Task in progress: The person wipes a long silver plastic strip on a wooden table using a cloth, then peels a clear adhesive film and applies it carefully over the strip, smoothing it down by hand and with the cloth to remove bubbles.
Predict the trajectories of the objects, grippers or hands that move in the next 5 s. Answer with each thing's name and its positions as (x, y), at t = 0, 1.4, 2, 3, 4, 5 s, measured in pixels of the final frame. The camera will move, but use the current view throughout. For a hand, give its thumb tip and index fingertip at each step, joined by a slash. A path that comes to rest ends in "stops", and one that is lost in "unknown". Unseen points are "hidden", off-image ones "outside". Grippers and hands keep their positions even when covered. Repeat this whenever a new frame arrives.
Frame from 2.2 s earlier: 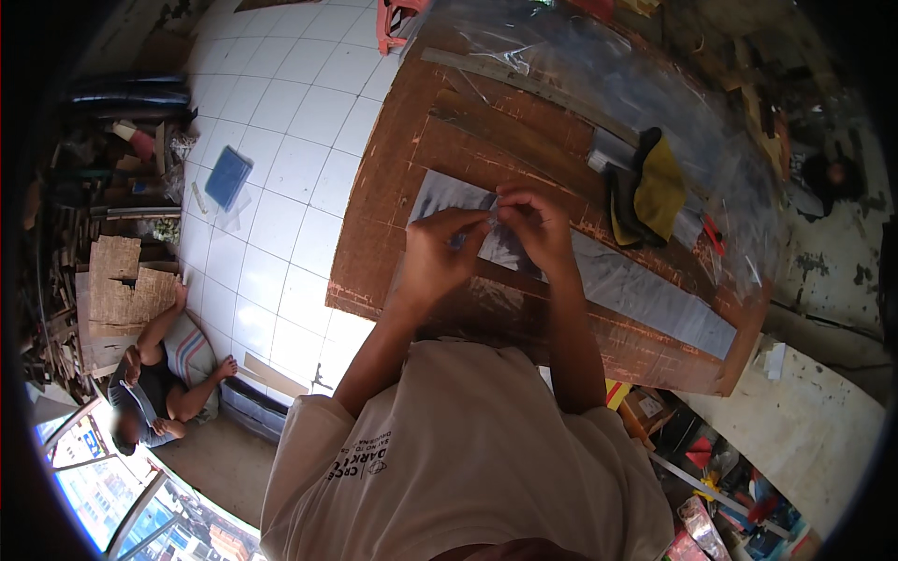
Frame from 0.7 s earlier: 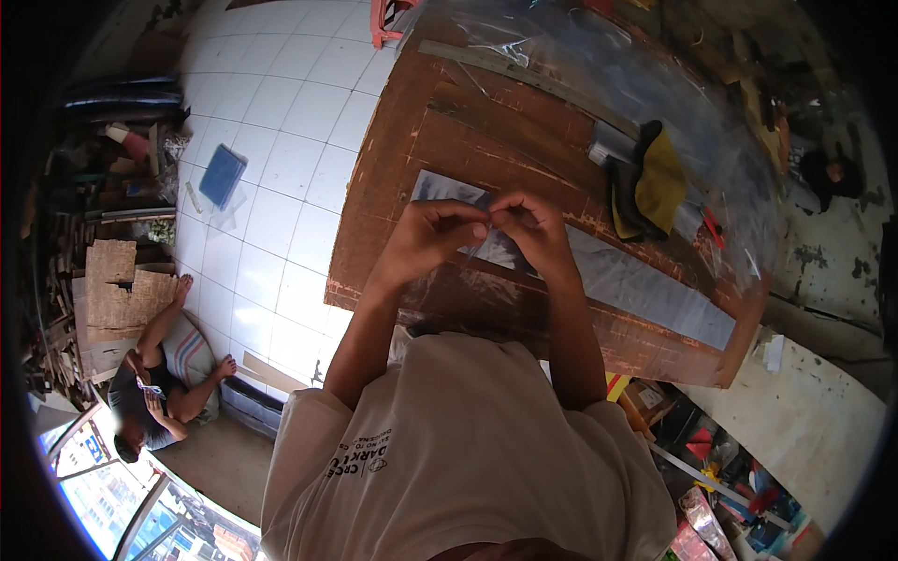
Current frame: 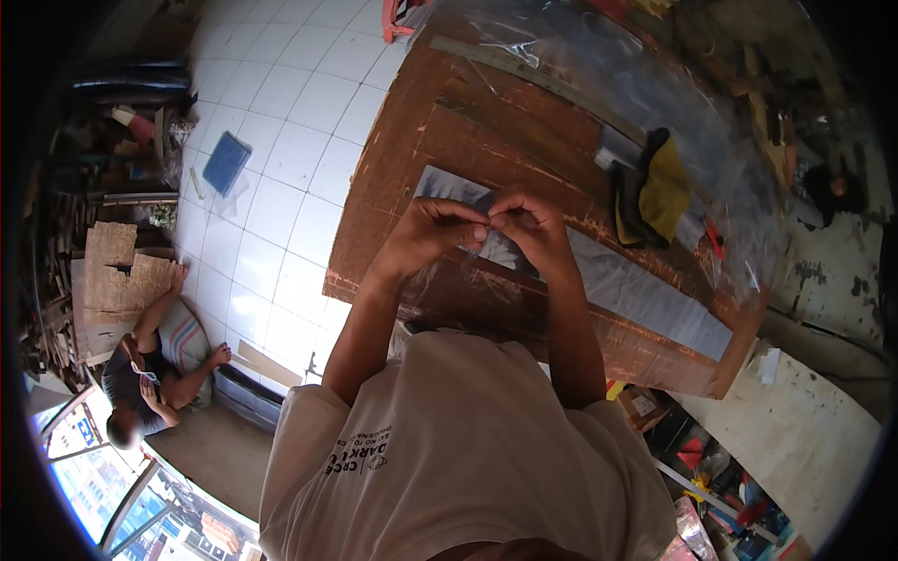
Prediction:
clear plastic film strip: (463, 266) (498, 279) (516, 283) (508, 278) (502, 274) (491, 271)
left hand: (483, 231)/(487, 222) (489, 242)/(494, 237) (509, 254)/(511, 245) (511, 250)/(512, 229) (493, 241)/(496, 236) (487, 236)/(484, 230)
right hand: (493, 220)/(495, 213) (505, 254)/(511, 252) (527, 237)/(528, 233) (515, 239)/(515, 207) (503, 240)/(504, 208) (495, 237)/(504, 217)

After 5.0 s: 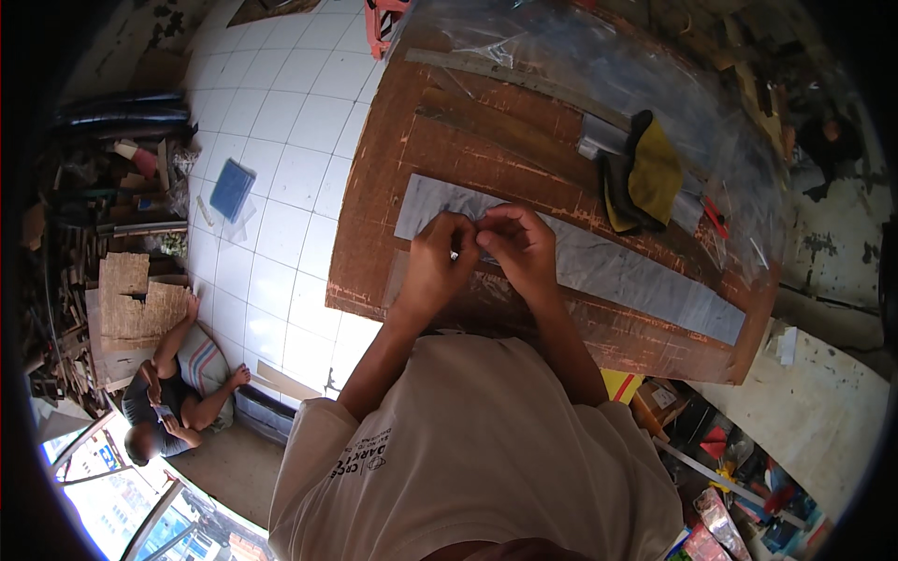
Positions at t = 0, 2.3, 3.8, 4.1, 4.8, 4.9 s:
clear plastic film strip: (480, 269) hidden (746, 453) (708, 394) (616, 270) (617, 272)
left hand: (472, 236)/(468, 230) (495, 220)/(463, 190) (714, 430)/(716, 422) (602, 346)/(613, 322) (447, 208)/(436, 208) (451, 209)/(438, 209)

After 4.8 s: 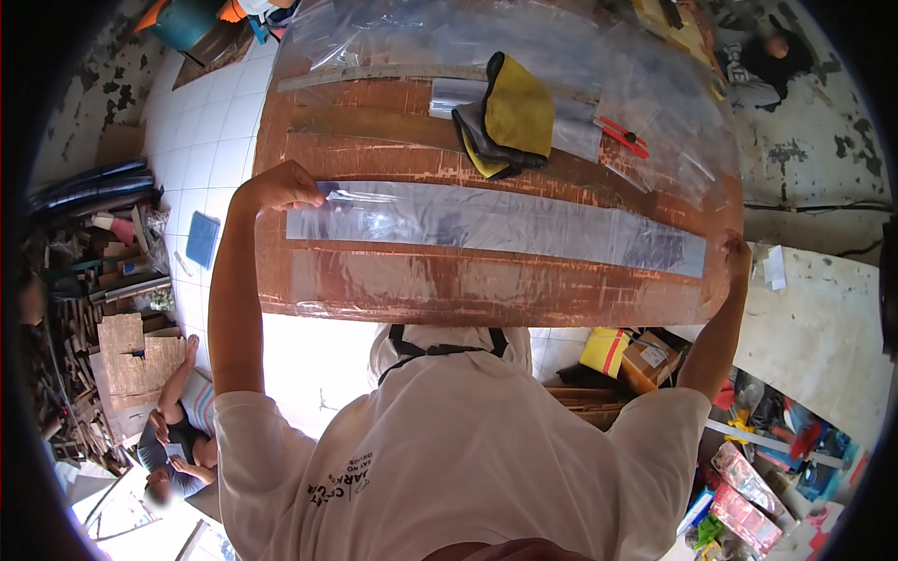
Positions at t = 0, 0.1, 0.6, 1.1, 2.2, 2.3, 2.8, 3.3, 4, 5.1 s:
yellow and grey cloth: (508, 116) (508, 116) (508, 116) (508, 116) (508, 116) (507, 117) (477, 149) (306, 177) (394, 207) (660, 227)
clear plastic film strip: (519, 222) (522, 223) (516, 222) (512, 223) (497, 215) (495, 215) (470, 213) (484, 219) (516, 223) (505, 224)
left hand: (324, 202)/(318, 205) (330, 202)/(322, 205) (326, 202)/(316, 204) (310, 214)/(305, 212) (313, 203)/(277, 198) (305, 202)/(283, 198) (287, 203)/(310, 183) (277, 209)/(308, 182) (277, 209)/(305, 185) (269, 215)/(289, 192)
right hand: (730, 237)/(725, 232) (733, 240)/(729, 234) (725, 268)/(721, 261) (736, 270)/(732, 261) (574, 124)/(589, 115) (548, 110)/(570, 104) (548, 164)/(543, 131) (292, 217)/(301, 192) (397, 215)/(412, 190) (658, 234)/(678, 238)

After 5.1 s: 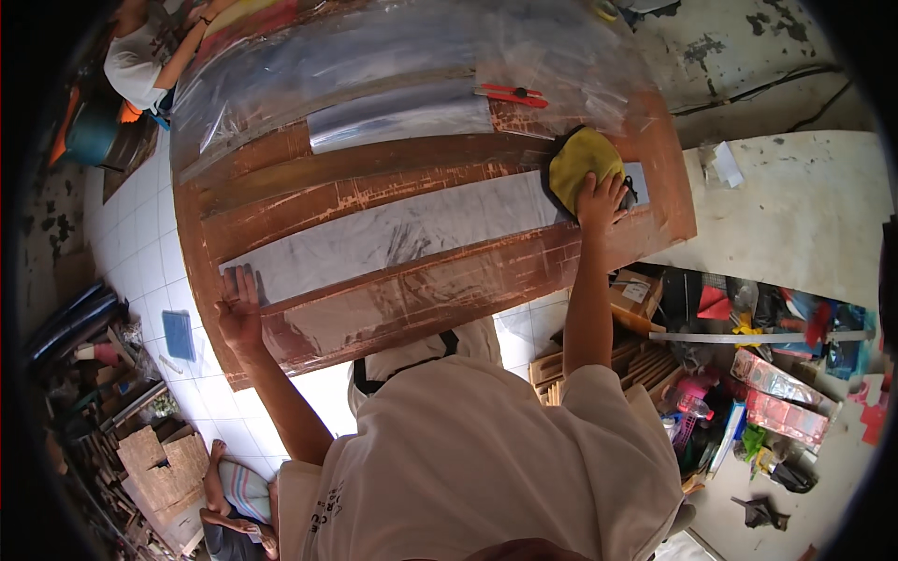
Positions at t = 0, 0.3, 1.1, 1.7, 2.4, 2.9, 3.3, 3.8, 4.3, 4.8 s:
yellow and grey cloth: (585, 168) (631, 163) (310, 157) (265, 181) (265, 181) (265, 181) (265, 181) (263, 180) (217, 186) (428, 138)
clear plastic film strip: (435, 222) (428, 221) (412, 224) (373, 294) (428, 305) (445, 284) (429, 285) stops
left hand: (212, 301)/(221, 274) (210, 298)/(219, 272) (225, 295)/(223, 288) (164, 353)/(164, 348) (194, 380)/(191, 373) (248, 348)/(243, 343) (245, 294)/(230, 286) (246, 215)/(233, 211) (165, 131)/(174, 112) (210, 283)/(200, 276)
right hand: (586, 176)/(609, 172) (636, 168)/(653, 168) (307, 137)/(321, 119) (424, 248)/(419, 236) (662, 224)/(666, 226) (638, 207)/(651, 213) (554, 163)/(556, 152) (290, 191)/(286, 171) (186, 174)/(185, 109) (495, 68)/(461, 42)

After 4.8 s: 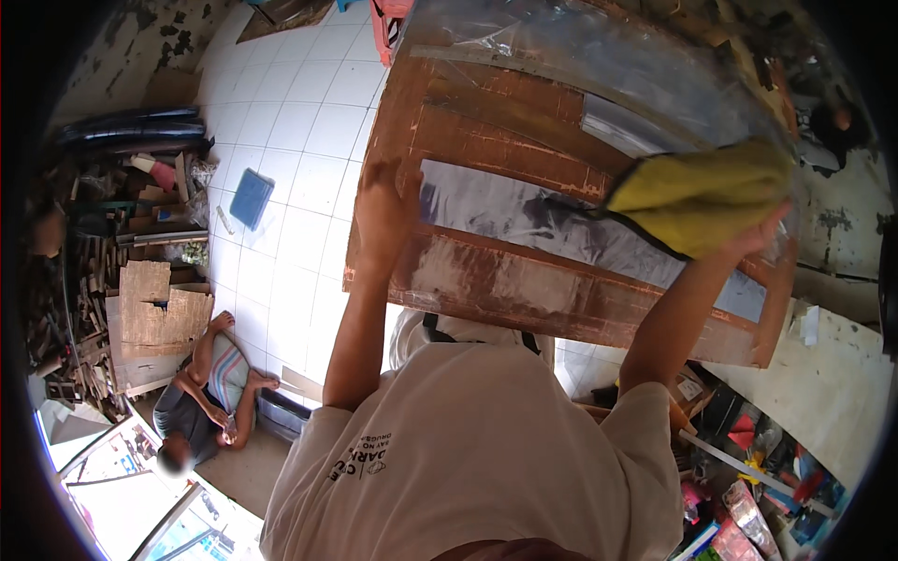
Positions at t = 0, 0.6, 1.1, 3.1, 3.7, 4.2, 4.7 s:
yellow and grey cloth: (697, 196) (578, 207) (475, 174) (752, 279) (753, 281) (736, 267) (768, 276)
left hand: (419, 168)/(404, 154) (410, 218)/(408, 200) (414, 217)/(405, 195) (694, 224)/(705, 199) (737, 169)/(733, 166) (719, 225)/(734, 203) (507, 223)/(504, 203)
right hand: (780, 198)/(761, 157) (515, 240)/(528, 219) (441, 231)/(450, 207) (736, 283)/(739, 287) (735, 284)/(739, 288) (710, 276)/(719, 277) (764, 297)/(762, 300)

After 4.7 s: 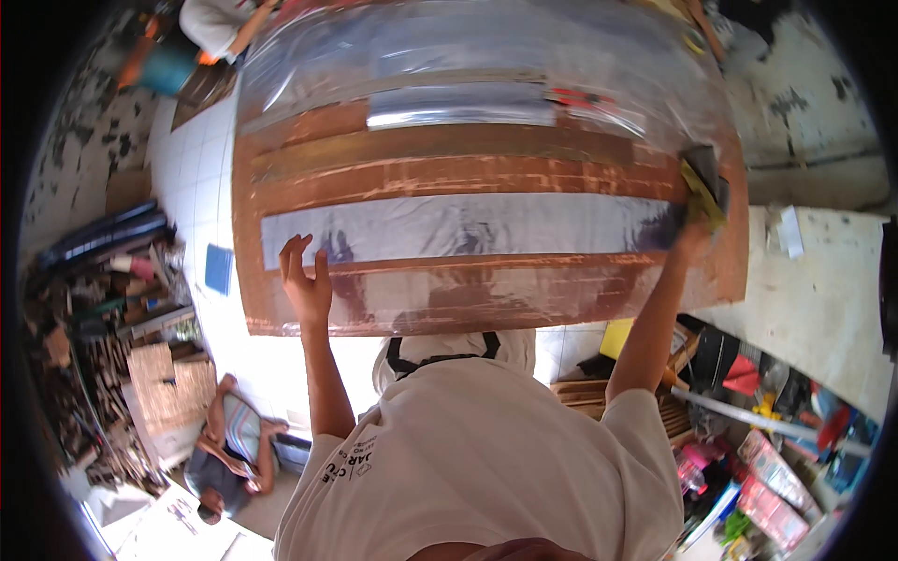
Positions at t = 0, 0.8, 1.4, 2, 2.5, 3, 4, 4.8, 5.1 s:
yellow and grey cloth: (703, 188) (486, 108) (449, 107) stops
clear plastic film strip: (477, 226) (485, 218) (481, 221) (481, 220) (479, 190) (547, 93) (485, 222) (490, 226) (480, 228)
left hand: (320, 251)/(310, 236) (281, 270)/(282, 256) (276, 264)/(276, 258) (263, 240)/(260, 234) (190, 201)/(174, 190) unknown
right hand: (704, 215)/(707, 219) (570, 63)/(536, 61) (428, 188)/(411, 168) (361, 269)/(363, 226) (505, 228)/(506, 215) (684, 223)/(684, 217) (670, 212)/(682, 208) (717, 224)/(717, 210) (711, 190)/(721, 174)

